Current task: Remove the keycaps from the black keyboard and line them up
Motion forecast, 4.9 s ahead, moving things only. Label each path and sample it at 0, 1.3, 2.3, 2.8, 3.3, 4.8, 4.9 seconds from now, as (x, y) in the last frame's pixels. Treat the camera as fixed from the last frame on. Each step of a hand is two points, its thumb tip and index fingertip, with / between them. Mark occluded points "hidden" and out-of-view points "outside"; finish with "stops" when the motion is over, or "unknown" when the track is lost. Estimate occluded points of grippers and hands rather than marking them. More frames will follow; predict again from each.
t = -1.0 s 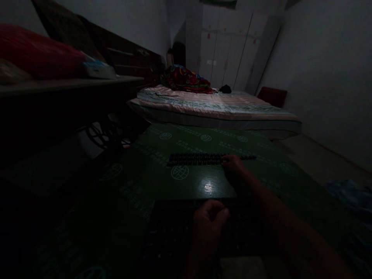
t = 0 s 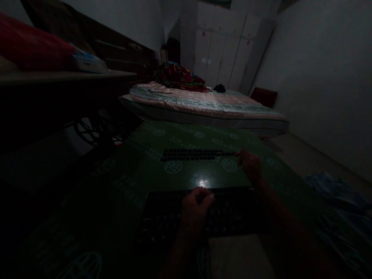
thin metal prying tool: (234, 159) (226, 191) (227, 185) (229, 180) (231, 180) (231, 184) (234, 187)
left hand: (213, 196)/(212, 198) (221, 208)/(224, 199) (219, 204)/(223, 195) (222, 203)/(226, 197) (221, 202)/(225, 197) (221, 205)/(227, 196) (222, 204)/(227, 196)
right hand: (242, 149)/(234, 158) (230, 197)/(227, 198) (226, 197)/(225, 197) (227, 196)/(227, 195) stops

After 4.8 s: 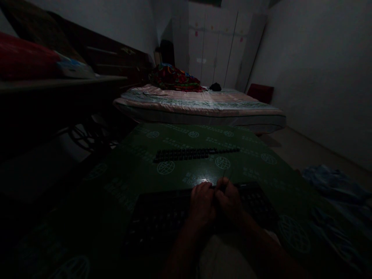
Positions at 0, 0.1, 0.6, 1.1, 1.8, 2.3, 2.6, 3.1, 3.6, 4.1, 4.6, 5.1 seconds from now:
black keycap: (213, 191) (213, 191) (213, 191) (213, 191) (211, 194) (208, 190) (205, 188) (208, 172) (211, 159) (210, 158) stops
left hand: (213, 203)/(218, 195) (213, 203)/(219, 194) (213, 202)/(218, 193) (213, 201)/(218, 195) (215, 202)/(215, 198) (210, 196)/(209, 192) (206, 191)/(202, 188) (208, 190)/(203, 186) (215, 197)/(211, 195) (217, 200)/(215, 198) stops
right hand: (218, 192)/(218, 190) (218, 193)/(217, 192) (218, 193)/(217, 192) (218, 190)/(219, 190) (220, 186)/(217, 188) (215, 186)/(210, 188) (206, 195)/(201, 191) (212, 176)/(209, 173) (213, 161)/(212, 159) (213, 160)/(211, 157) (213, 160)/(210, 155) (213, 152)/(212, 154)

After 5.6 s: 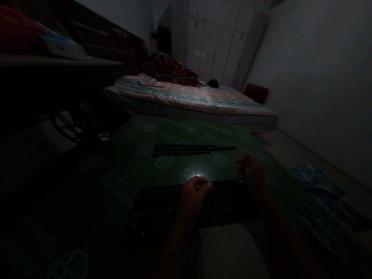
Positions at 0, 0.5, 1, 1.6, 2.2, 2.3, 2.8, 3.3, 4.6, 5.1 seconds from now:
thin metal prying tool: (237, 164) (236, 185) (232, 192) (229, 191) (229, 190) (229, 190) (229, 190) (228, 190) hidden hidden
left hand: (212, 185)/(209, 185) (216, 189)/(213, 188) (216, 191)/(214, 191) (223, 201)/(228, 198) (225, 199)/(229, 197) (225, 200)/(229, 198) (223, 201)/(229, 198) stops
right hand: (246, 154)/(236, 163) (237, 187)/(239, 183) (233, 193)/(234, 192) (232, 194)/(232, 196) (231, 195)/(229, 195) (231, 195)/(228, 196) (229, 195)/(226, 198) (232, 196)/(227, 198) (232, 198)/(225, 201) (232, 197)/(225, 200)

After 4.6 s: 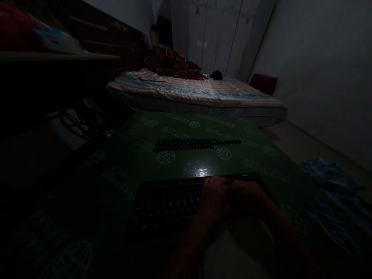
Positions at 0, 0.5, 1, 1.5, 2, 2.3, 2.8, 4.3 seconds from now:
left hand: (228, 197)/(232, 190) (227, 197)/(232, 191) (226, 195)/(232, 188) (223, 192)/(231, 187) (219, 186)/(227, 183) (223, 191)/(229, 187) (225, 197)/(229, 186) (223, 197)/(227, 188)
right hand: (233, 192)/(227, 195) (234, 191)/(227, 195) (233, 189)/(227, 192) (233, 188)/(227, 190) (235, 192)/(228, 189) (235, 189)/(230, 190) (232, 189)/(229, 190) (226, 185)/(227, 189)

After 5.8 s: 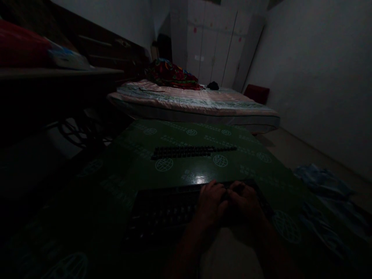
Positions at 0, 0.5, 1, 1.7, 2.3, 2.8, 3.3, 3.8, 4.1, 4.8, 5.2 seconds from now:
thin metal prying tool: (231, 189) (232, 188) (232, 188) (233, 191) (234, 191) (244, 183) (244, 184) (243, 184) (243, 185) (240, 188) (240, 190)
left hand: (227, 204)/(229, 196) (227, 203)/(229, 194) (226, 204)/(227, 189) (224, 204)/(227, 189) (224, 203)/(228, 193) (225, 203)/(230, 194) (225, 202)/(227, 201) (223, 203)/(226, 200) (225, 196)/(229, 188) (232, 201)/(233, 190) (232, 200)/(229, 187)
right hand: (229, 190)/(230, 194) (229, 190)/(231, 195) (230, 190)/(231, 194) (230, 192)/(231, 197) (232, 192)/(233, 196) (240, 183)/(243, 188) (239, 183)/(241, 187) (238, 183)/(241, 187) (239, 183)/(241, 187) (234, 187)/(237, 190) (235, 188)/(238, 192)

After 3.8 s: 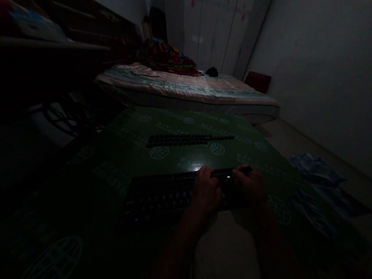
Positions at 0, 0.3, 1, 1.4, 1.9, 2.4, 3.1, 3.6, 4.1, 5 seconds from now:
black keycap: hidden (222, 177) (223, 180) (224, 179) (220, 174) (216, 172) (212, 174) (209, 146) stops
thin metal prying tool: (238, 172) (238, 173) (235, 175) (234, 177) (231, 181) (238, 172) (219, 157) (211, 150) (210, 151) (208, 150)
left hand: (218, 190)/(220, 187) (220, 183)/(224, 176) (226, 188)/(227, 177) (227, 187)/(224, 174) (220, 176)/(218, 173) (215, 172)/(215, 169) (212, 173)/(209, 166) (220, 182)/(217, 177) (225, 191)/(224, 183) (226, 194)/(227, 187)
right hand: (233, 171)/(236, 175) (234, 170)/(236, 174) (229, 175)/(232, 178) (230, 175)/(232, 179) (227, 180)/(231, 184) (231, 177)/(229, 175) (214, 184)/(208, 173) (212, 149)/(209, 144) stops

